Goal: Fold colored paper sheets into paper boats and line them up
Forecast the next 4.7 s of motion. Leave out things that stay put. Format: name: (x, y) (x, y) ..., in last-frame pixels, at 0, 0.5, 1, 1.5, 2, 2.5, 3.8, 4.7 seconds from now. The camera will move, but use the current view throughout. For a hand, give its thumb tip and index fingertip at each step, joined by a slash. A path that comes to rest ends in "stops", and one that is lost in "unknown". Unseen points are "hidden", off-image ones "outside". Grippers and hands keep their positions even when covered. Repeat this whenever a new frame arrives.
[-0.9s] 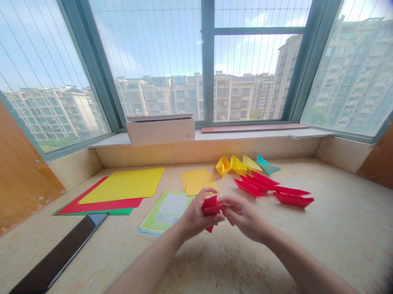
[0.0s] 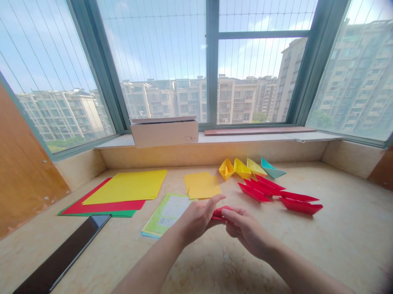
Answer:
red paper boat: (220, 214) (221, 212) (222, 205) (223, 205) (222, 207) (225, 204) (217, 200) (221, 202)
left hand: (226, 222)/(225, 199) (231, 226)/(224, 197) (226, 207)/(229, 212) (225, 204)/(229, 208) (225, 207)/(227, 215) (219, 198)/(218, 211) (217, 195)/(213, 183) (224, 202)/(219, 191)
right hand: (221, 211)/(225, 226) (222, 210)/(215, 215) (225, 201)/(225, 196) (226, 199)/(223, 199) (226, 202)/(224, 207) (232, 196)/(234, 205) (226, 200)/(220, 205) (224, 210)/(221, 205)

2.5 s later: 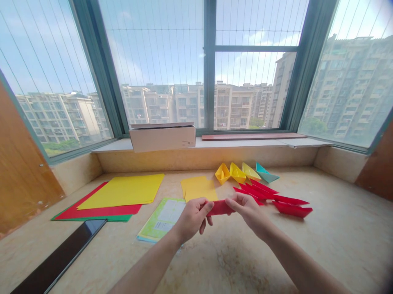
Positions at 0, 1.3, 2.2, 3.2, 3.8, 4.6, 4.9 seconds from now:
red paper boat: (220, 207) (212, 204) (216, 206) (218, 211) (228, 210) (234, 210) (235, 210)
left hand: (214, 201)/(213, 214) (212, 198)/(209, 187) (219, 205)/(214, 195) (212, 215)/(221, 206) (229, 228)/(230, 202) (229, 216)/(230, 205) (229, 213)/(225, 206)
right hand: (226, 199)/(229, 208) (220, 203)/(215, 208) (219, 213)/(216, 208) (219, 216)/(215, 206) (226, 207)/(222, 210) (228, 205)/(220, 195) (230, 203)/(230, 207)

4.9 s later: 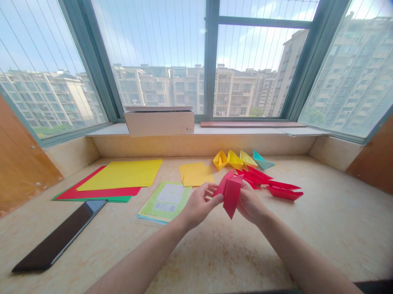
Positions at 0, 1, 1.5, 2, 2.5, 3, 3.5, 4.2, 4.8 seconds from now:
red paper boat: (230, 193) (214, 194) (217, 185) (213, 188) (213, 192) (208, 191) (210, 200) (212, 202) (212, 204)
left hand: (224, 195)/(221, 190) (216, 192)/(211, 173) (210, 189)/(212, 177) (205, 189)/(207, 192) (210, 191)/(209, 195) (211, 190)/(211, 191) (218, 190)/(216, 193) (218, 192)/(217, 192) (219, 195)/(215, 197)
right hand: (226, 186)/(226, 190) (215, 199)/(208, 186) (226, 186)/(219, 177) (225, 188)/(216, 180) (220, 194)/(210, 188) (222, 189)/(221, 184) (218, 194)/(216, 192) (219, 194)/(217, 191) (218, 198)/(219, 198)

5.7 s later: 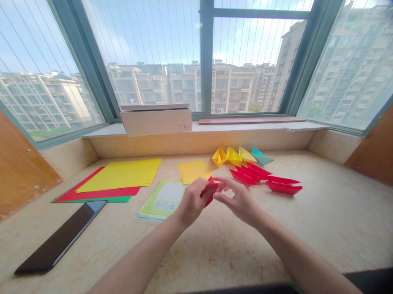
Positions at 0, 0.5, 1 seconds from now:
left hand: (215, 189)/(216, 190) (205, 189)/(210, 187) (210, 192)/(210, 194)
right hand: (214, 195)/(213, 183) (221, 185)/(219, 172) (216, 198)/(213, 189)

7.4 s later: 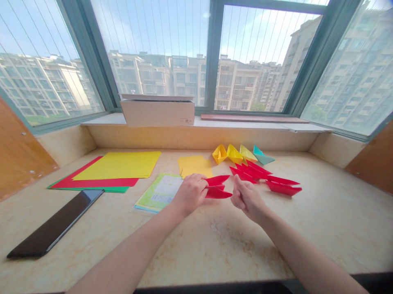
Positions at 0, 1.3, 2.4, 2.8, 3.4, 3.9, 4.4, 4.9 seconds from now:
red paper boat: (216, 187) (219, 189) (280, 181) (280, 182) (281, 176) (288, 174) stops
red paper boat: (244, 174) (244, 174) (244, 174) (244, 174) (244, 174) (245, 171) (250, 173) (273, 174)
left hand: (206, 189)/(208, 190) (206, 189)/(208, 187) (209, 186)/(211, 186) (210, 187)/(211, 188) (211, 188)/(212, 188) (210, 188)/(211, 189) (208, 186)/(210, 186) (195, 178)/(196, 179)
right hand: (232, 178)/(233, 195) (225, 189)/(224, 194) (284, 182)/(280, 185) (277, 185)/(274, 182) (280, 185)/(275, 179) (246, 171)/(249, 172) (250, 176)/(250, 172) (235, 169)/(240, 177)

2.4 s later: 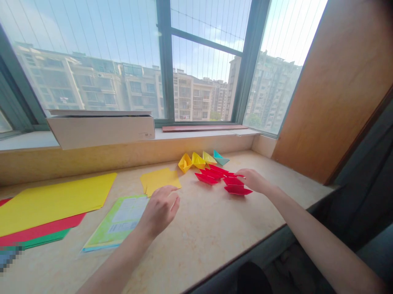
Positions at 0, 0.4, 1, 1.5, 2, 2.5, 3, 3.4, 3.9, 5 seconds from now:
red paper boat: (233, 179) (233, 179) (234, 174) (236, 172) stops
red paper boat: (208, 178) (208, 178) (208, 178) (207, 177) (210, 178) (217, 175) stops
large yellow paper sheet: (55, 202) (55, 202) (55, 202) (55, 202) (55, 202) (55, 202) (55, 202) (54, 203) (56, 201) (185, 184)
left hand: (178, 199)/(180, 198) (178, 200)/(180, 201) (179, 200)/(181, 200) (179, 201)/(180, 202) (177, 199)/(178, 199) (163, 195)/(164, 196) (116, 194)/(113, 197) (106, 201)/(92, 211) (93, 197)/(94, 204) (190, 223)/(184, 224)
right hand: (238, 178)/(236, 181) (234, 182)/(232, 180) (236, 181)/(232, 178) (210, 176)/(213, 176) (213, 179)/(214, 176) (200, 177)/(206, 183) (192, 187)/(191, 187) (189, 192)/(186, 195) (188, 192)/(185, 194) (204, 169)/(190, 181)

